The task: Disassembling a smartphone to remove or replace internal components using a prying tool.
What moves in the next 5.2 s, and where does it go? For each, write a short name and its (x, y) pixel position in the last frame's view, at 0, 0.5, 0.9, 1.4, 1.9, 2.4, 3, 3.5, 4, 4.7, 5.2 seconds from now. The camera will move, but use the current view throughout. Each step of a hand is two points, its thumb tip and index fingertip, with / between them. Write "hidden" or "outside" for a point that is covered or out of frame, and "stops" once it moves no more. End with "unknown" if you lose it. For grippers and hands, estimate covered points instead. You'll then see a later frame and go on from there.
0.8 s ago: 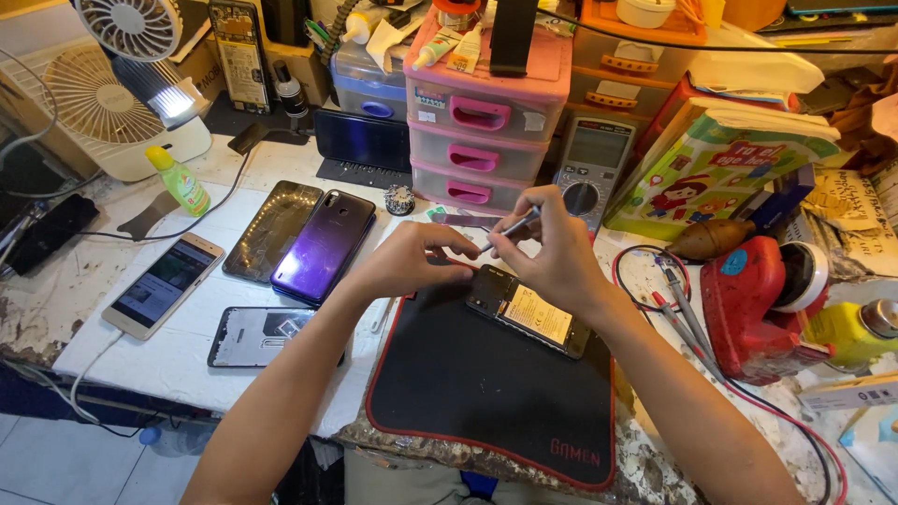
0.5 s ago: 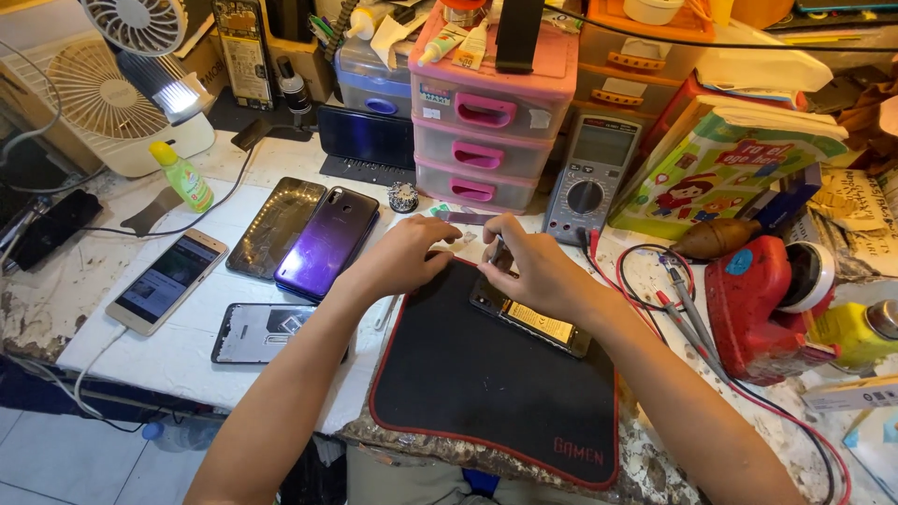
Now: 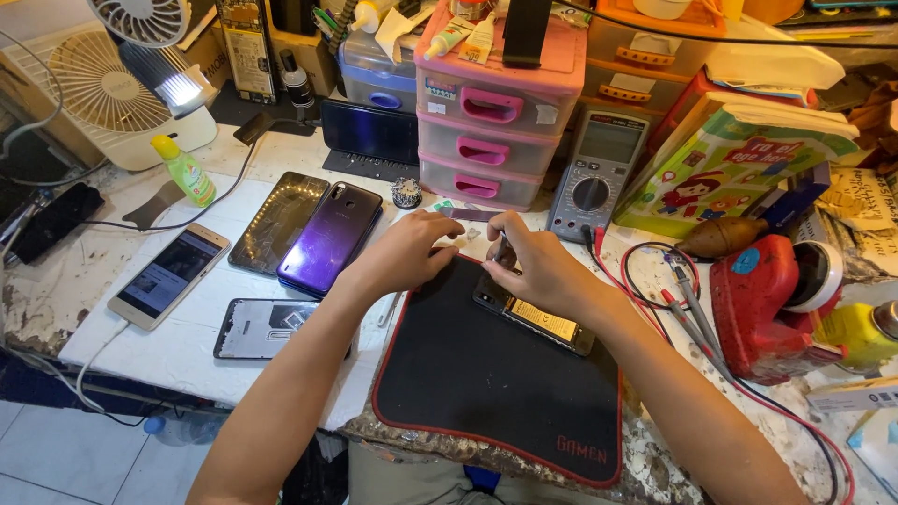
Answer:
left hand: (456, 249)/(458, 240) (457, 250)/(459, 240) (458, 251)/(460, 241) (459, 251)/(461, 244) (468, 275)/(478, 267) (468, 272)/(477, 271) (474, 286)/(482, 275) (473, 285)/(480, 281) (478, 284)/(486, 281) (482, 283)/(484, 277) (491, 279)/(490, 275)

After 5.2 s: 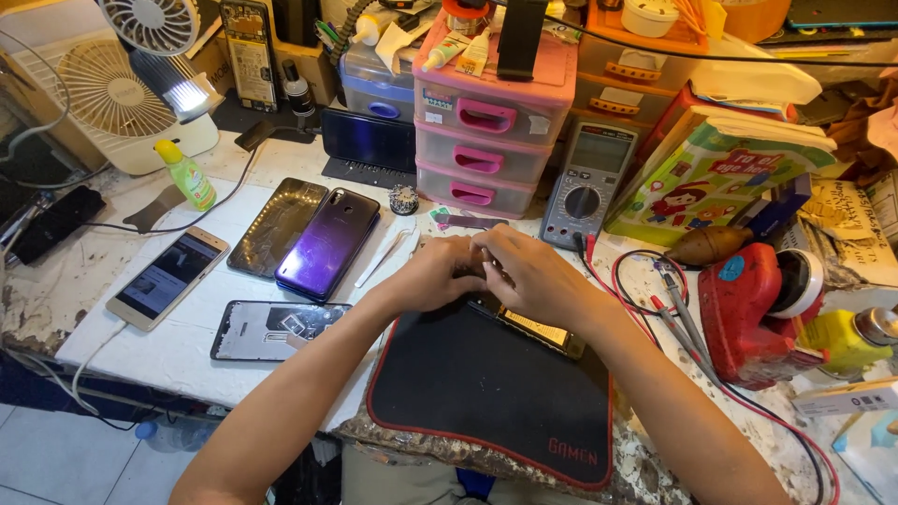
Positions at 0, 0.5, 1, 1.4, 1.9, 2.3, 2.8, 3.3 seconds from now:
small metal precision screwdriver: (490, 261) (503, 279) (504, 284) (505, 278) (506, 280) (507, 279) (506, 279) (501, 256)
left hand: (487, 284)/(485, 280) (488, 268)/(489, 262) (470, 255)/(473, 252) (469, 252)/(470, 249) (464, 260)/(467, 255) (463, 260)/(466, 256) (463, 260)/(467, 255) (463, 255)/(469, 246)
right hand: (482, 263)/(477, 255) (516, 276)/(506, 271) (522, 282)/(518, 281) (524, 276)/(522, 278) (523, 279)/(520, 281) (527, 278)/(524, 281) (525, 277)/(519, 279) (523, 267)/(518, 270)

